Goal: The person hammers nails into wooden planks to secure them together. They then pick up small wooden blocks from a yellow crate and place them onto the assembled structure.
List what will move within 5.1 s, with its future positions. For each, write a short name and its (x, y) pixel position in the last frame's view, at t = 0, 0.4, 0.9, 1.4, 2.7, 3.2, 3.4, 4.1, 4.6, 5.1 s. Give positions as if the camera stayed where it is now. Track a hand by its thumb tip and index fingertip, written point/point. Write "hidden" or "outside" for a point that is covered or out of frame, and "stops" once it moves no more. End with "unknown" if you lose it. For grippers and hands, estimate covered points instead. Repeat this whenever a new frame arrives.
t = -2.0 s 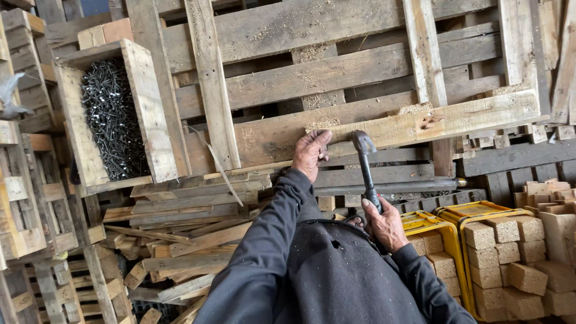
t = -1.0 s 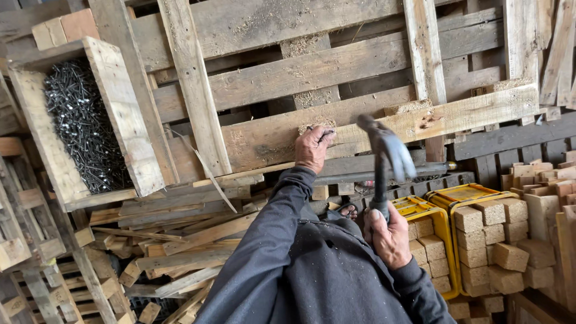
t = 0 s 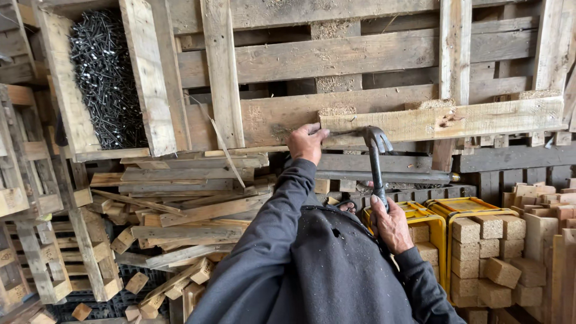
claw hammer: (376, 167) (388, 160) (382, 163) (380, 165) (387, 165) (383, 167) (374, 170) (409, 173) (399, 160) (400, 150)
left hand: (329, 130)/(320, 124) (308, 98)/(310, 106) (304, 107)/(300, 107) (300, 99)/(303, 101) (312, 127)/(317, 133) (327, 135)/(328, 132) (335, 133)/(334, 128) (328, 126)/(328, 121) (320, 91)/(318, 101) (317, 90)/(318, 101)
right hand: (373, 199)/(373, 210) (386, 196)/(383, 206) (389, 185)/(388, 196) (387, 183)/(391, 183) (380, 196)/(376, 198) (375, 201)/(373, 206) (369, 197)/(369, 206) (393, 212)/(389, 213) (395, 198)/(392, 207) (403, 186)/(396, 197)

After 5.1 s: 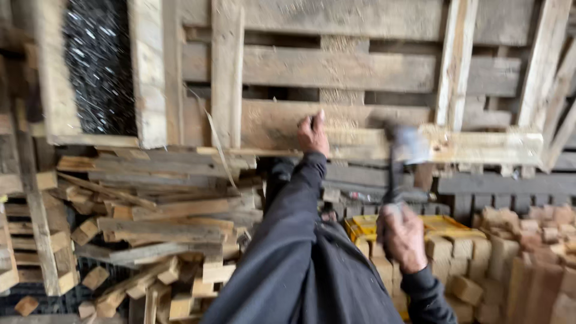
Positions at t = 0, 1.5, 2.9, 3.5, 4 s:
claw hammer: (395, 171) (351, 77) hidden hidden hidden
knotted plank with attached blocks: (434, 146) (434, 146) (471, 290) outside outside
left hand: (321, 102)/(320, 113) (377, 141)/(381, 150) (390, 214)/(390, 218) (349, 276)/(340, 275) (338, 299)/(329, 299)
right hand: (394, 207)/(386, 217) (355, 113)/(367, 110) (450, 295)/(445, 274) outside outside

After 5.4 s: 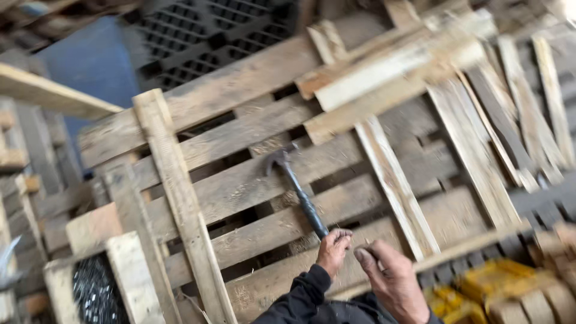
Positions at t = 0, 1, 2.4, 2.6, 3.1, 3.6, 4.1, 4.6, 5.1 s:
tan wooden plank: (394, 92) (394, 92) (400, 98) (396, 71) (381, 64) (406, 104) (411, 123) (390, 165) hidden
pale whitish plank: (400, 61) (400, 61) (400, 61) (403, 70) (392, 63) (412, 106) (416, 126) hidden hidden
orange-stained plank: (378, 54) (378, 54) (378, 54) (378, 57) (372, 97) (365, 139) (358, 183) hidden hidden
left hand: (348, 235)/(352, 233) outside/(100, 319) (383, 123)/(373, 89) (385, 106)/(377, 65) (364, 103)/(360, 57) (380, 133)/(379, 94) (385, 161)/(383, 112) (409, 188)/(411, 157) outside
right hand: (366, 259)/(364, 254) (327, 240)/(332, 239) (370, 187)/(377, 160) (368, 191)/(374, 165) (367, 197)/(372, 171) (365, 197)/(372, 174) (427, 255)/(446, 244) (425, 257)/(440, 244) (441, 309)/(445, 300)

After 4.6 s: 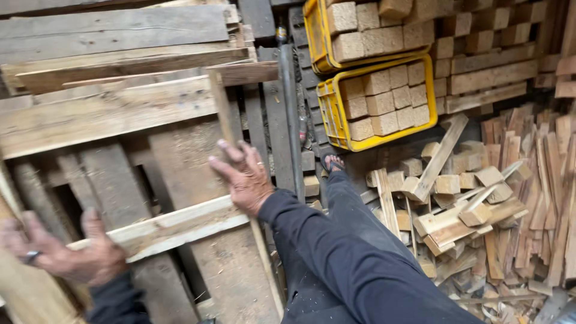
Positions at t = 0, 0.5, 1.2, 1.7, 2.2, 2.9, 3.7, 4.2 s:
tan wooden plank: (27, 283) hidden hidden hidden hidden (11, 290) (11, 290) hidden
row of three chipboard blocks: (380, 103) (380, 103) (385, 106) (381, 109) (385, 114) (300, 158) (235, 272) (228, 255)
left hand: (101, 209)/(32, 214) (335, 165)/(327, 154) (381, 88)/(378, 69) (387, 78)/(377, 69) (386, 101)/(378, 91) (320, 206)/(291, 224) (273, 300)/(248, 323) (370, 178)/(357, 166)
right hand: (223, 175)/(206, 159) (287, 165)/(280, 156) (391, 125)/(390, 130) (382, 121)/(374, 131) (401, 138)/(387, 137) (329, 108)/(310, 108) (231, 223)/(214, 204) (355, 159)/(348, 156)

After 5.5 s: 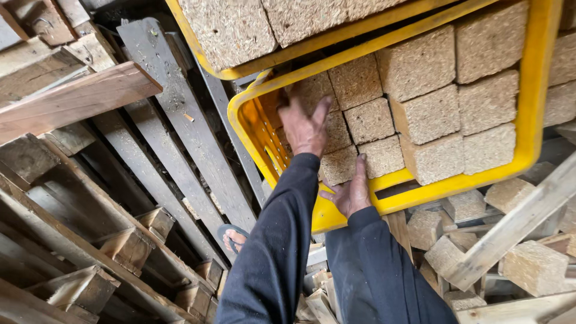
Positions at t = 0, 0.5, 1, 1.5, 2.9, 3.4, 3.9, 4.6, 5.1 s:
row of three chipboard blocks: (328, 131) (326, 135) (325, 132) (324, 133) outside outside outside hidden hidden
left hand: (333, 75)/(294, 81) (318, 96)/(302, 64) (312, 103)/(307, 104) (309, 72)/(303, 61) outside outside outside outside (301, 202)/(284, 162)
right hand: (366, 136)/(351, 151) (341, 151)/(336, 149) (367, 142)/(342, 153) (363, 150)/(339, 145) outside outside outside outside (363, 177)/(369, 168)

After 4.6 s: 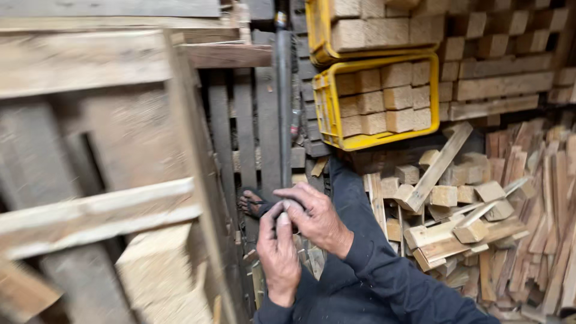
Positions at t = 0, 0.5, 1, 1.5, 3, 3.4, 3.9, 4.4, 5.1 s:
row of three chipboard blocks: (371, 103) (371, 103) (368, 106) (365, 108) (372, 104) (339, 107) (50, 281) outside outside
left hand: (282, 217)/(284, 204) (364, 117)/(358, 98) (376, 86)/(352, 82) (376, 79)/(342, 81) (377, 89)/(350, 92) (340, 126)/(295, 125) outside outside outside
right hand: (289, 204)/(280, 192) (379, 124)/(375, 130) (373, 117)/(372, 130) (383, 112)/(369, 121) (396, 123)/(386, 122) (393, 104)/(391, 83) (104, 197)/(68, 144) outside outside

